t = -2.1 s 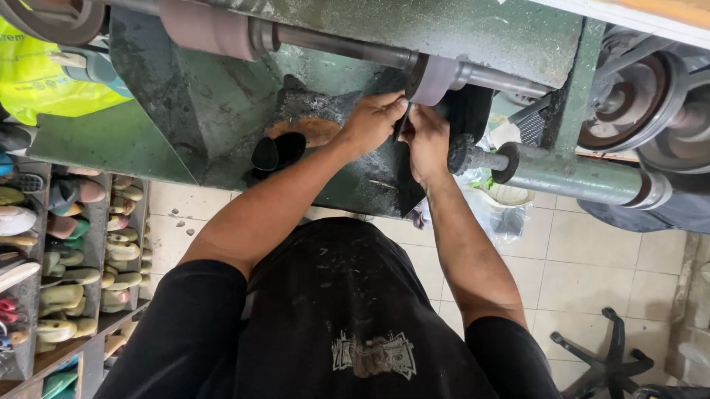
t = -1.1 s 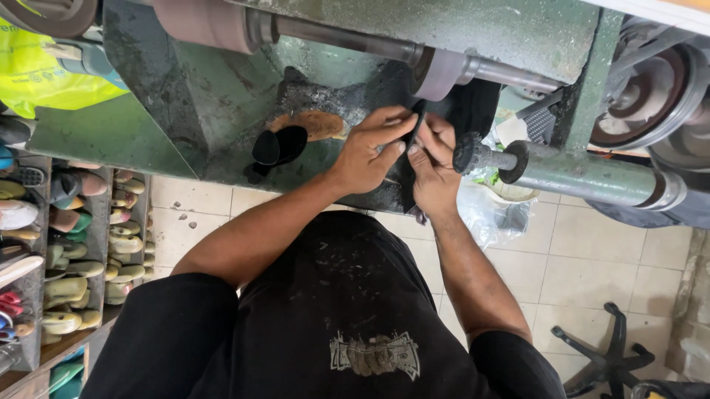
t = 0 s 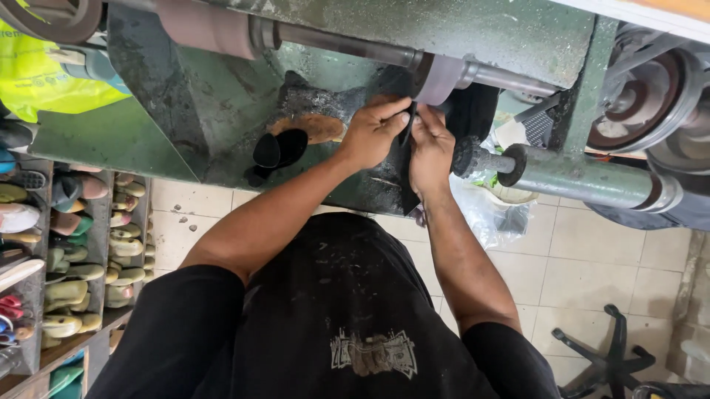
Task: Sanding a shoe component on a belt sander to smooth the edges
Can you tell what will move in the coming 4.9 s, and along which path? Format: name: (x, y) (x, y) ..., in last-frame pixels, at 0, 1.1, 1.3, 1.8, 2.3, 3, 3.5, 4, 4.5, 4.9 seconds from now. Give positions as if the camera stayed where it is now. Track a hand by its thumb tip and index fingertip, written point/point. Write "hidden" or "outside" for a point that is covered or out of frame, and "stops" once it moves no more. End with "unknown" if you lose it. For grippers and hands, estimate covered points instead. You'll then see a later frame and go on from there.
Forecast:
black teardrop-shaped rubber sole piece: (410, 120) (411, 125) (410, 118) (412, 125) (413, 119) (403, 117) (316, 137) (299, 132) (410, 126) (411, 117)
left hand: (404, 117)/(408, 100) (404, 129)/(409, 105) (404, 113)/(406, 93) (402, 136)/(406, 112) (406, 121)/(409, 104) (406, 101)/(407, 104) (299, 128)/(299, 115) (294, 137)/(300, 121) (406, 131)/(412, 113) (408, 113)/(411, 98)
right hand: (413, 118)/(416, 102) (412, 131)/(419, 106) (415, 114)/(409, 103) (419, 142)/(421, 113) (415, 127)/(417, 106) (405, 114)/(410, 108) (328, 154)/(326, 154) (292, 149)/(301, 124) (409, 142)/(421, 121) (413, 123)/(417, 109)

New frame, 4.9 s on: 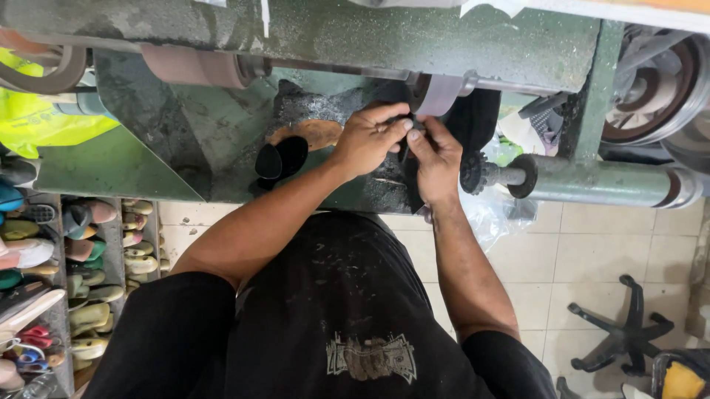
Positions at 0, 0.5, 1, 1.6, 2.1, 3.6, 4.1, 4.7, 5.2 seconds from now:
black teardrop-shaped rubber sole piece: (413, 125) (414, 139) (384, 154) (245, 150) (182, 102) (196, 92) (194, 102) (190, 98) (186, 93)
left hand: (409, 123)/(412, 106) (406, 153)/(410, 124) (368, 141)/(369, 127) (197, 146)/(231, 115) (84, 78)/(167, 75) (164, 115)/(192, 80) (188, 91)/(190, 82) (166, 89)/(177, 92) (171, 98)/(181, 105)
right hand: (415, 132)/(418, 115) (404, 159)/(417, 132) (394, 161)/(407, 138) (259, 164)/(262, 156) (200, 103)/(200, 106) (207, 103)/(210, 99) (174, 121)/(168, 97) (196, 118)/(190, 100) (183, 124)/(170, 86)

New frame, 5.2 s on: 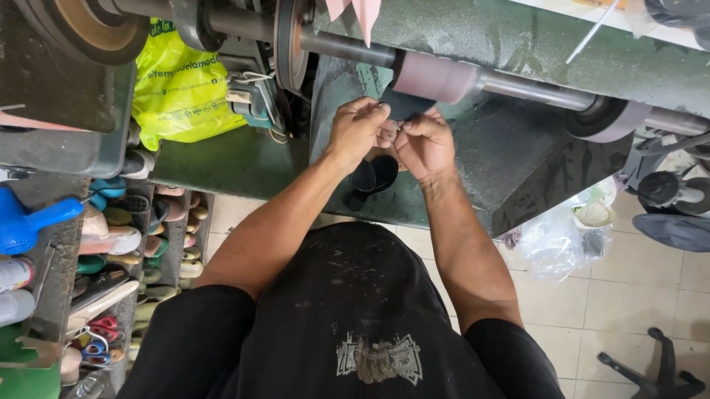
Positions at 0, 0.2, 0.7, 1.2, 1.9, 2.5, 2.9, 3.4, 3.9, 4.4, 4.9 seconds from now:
black teardrop-shaped rubber sole piece: (406, 103) (404, 109) (401, 94) (404, 113) (404, 121) (416, 117) (421, 106) (427, 106) (399, 112) (410, 100) (395, 120)
left hand: (387, 106)/(390, 112) (390, 123)/(388, 135) (398, 105)/(398, 115) (397, 137)/(394, 148) (393, 153)/(392, 164) (403, 145)/(401, 155) (409, 117)/(406, 119) (412, 123)/(409, 132) (394, 140)/(386, 155) (392, 97)/(392, 111) (374, 122)/(374, 123)
right hand: (398, 128)/(401, 95) (397, 142)/(393, 108) (397, 116)/(395, 104) (436, 150)/(413, 101) (436, 171)/(418, 106) (462, 155)/(436, 103) (464, 133)/(445, 108) (467, 134)/(440, 96) (399, 133)/(397, 111) (410, 137)/(407, 98) (396, 130)/(401, 112)

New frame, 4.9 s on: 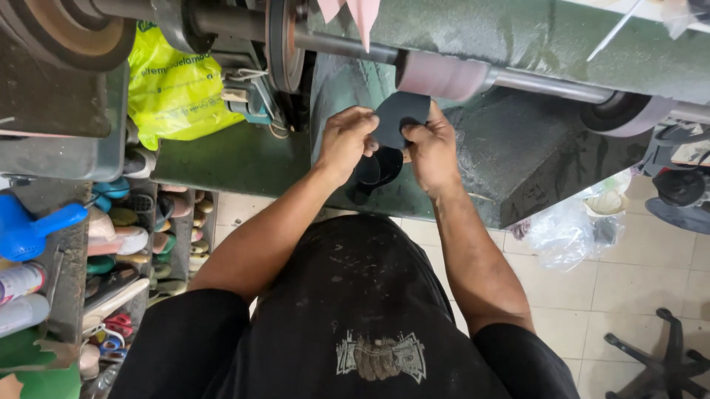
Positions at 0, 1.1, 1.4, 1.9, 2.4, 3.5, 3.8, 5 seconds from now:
black teardrop-shaped rubber sole piece: (399, 117) (399, 100) (391, 90) (409, 113) (413, 119) (402, 97) (423, 103) (411, 98)
left hand: (377, 119)/(377, 120) (381, 90)/(381, 97) (381, 96)/(382, 101) (397, 129)/(396, 138) (401, 141)/(396, 151) (397, 122)/(399, 124) (415, 116)/(417, 119) (384, 88)/(388, 91)
right hand: (401, 129)/(405, 110) (403, 121)/(405, 106) (400, 112)/(410, 108) (408, 128)/(414, 109) (416, 138)/(422, 118) (428, 137)/(415, 98) (447, 140)/(443, 114) (426, 132)/(428, 102)

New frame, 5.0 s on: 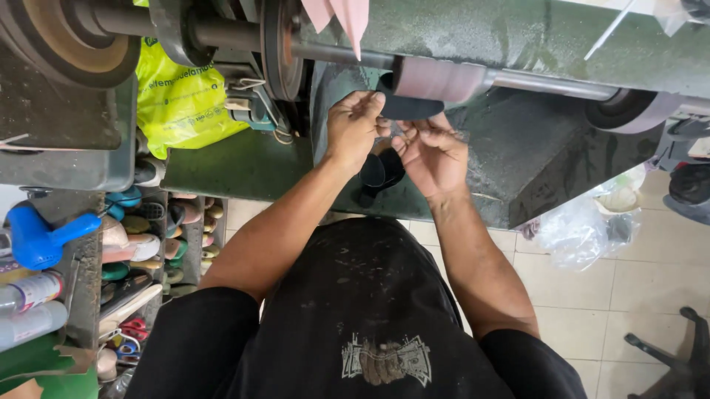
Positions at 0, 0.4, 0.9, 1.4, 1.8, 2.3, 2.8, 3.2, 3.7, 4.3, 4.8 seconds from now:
black teardrop-shaped rubber sole piece: (407, 104) (397, 114) (403, 99) (419, 116) (417, 113) (419, 117) (415, 129) (415, 130) (408, 142) (422, 124) (426, 110)
left hand: (380, 96)/(384, 98) (390, 128)/(387, 135) (395, 101)/(396, 103) (405, 160)/(426, 124) (409, 151)/(436, 106) (405, 156)/(441, 98) (382, 145)/(417, 112) (387, 151)/(420, 115) (373, 160)/(414, 114) (397, 148)/(430, 103) (415, 145)/(428, 110)
right hand: (423, 137)/(423, 108) (402, 124)/(406, 108) (400, 126)/(402, 106) (421, 132)/(427, 124) (422, 122)/(427, 121) (422, 133)/(429, 125) (419, 149)/(426, 135) (419, 154)/(428, 139) (414, 169)/(423, 155) (427, 143)/(434, 132) (427, 115)/(432, 114)

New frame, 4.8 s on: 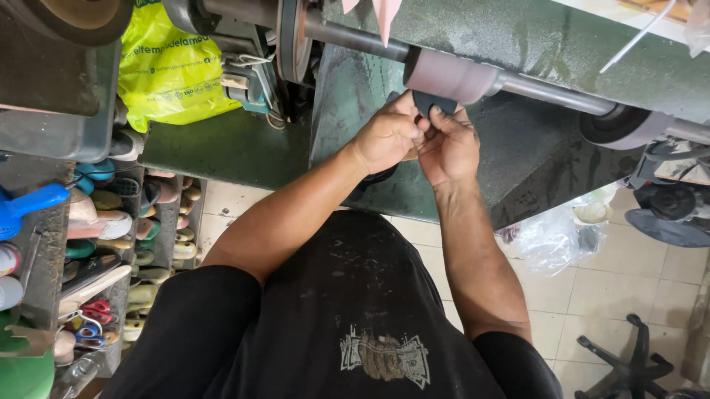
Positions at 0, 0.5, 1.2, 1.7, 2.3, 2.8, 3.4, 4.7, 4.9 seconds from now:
black teardrop-shaped rubber sole piece: (434, 102) (413, 112) (417, 124) (417, 118) (414, 103) (410, 85) (397, 87) (402, 92) (404, 89)
left hand: (419, 136)/(436, 102) (401, 122)/(406, 107) (401, 141)/(405, 131) (404, 130)/(408, 119) (402, 109)/(406, 100) (402, 107)/(395, 111) (384, 90)/(376, 86) (388, 86)/(381, 89) (390, 90)/(383, 95)
right hand: (434, 108)/(439, 107) (408, 138)/(416, 98) (429, 173)/(430, 106) (447, 155)/(430, 96) (418, 139)/(417, 91) (410, 106)/(413, 91) (405, 102)/(410, 97) (408, 114)/(412, 95) (408, 113)/(414, 96)

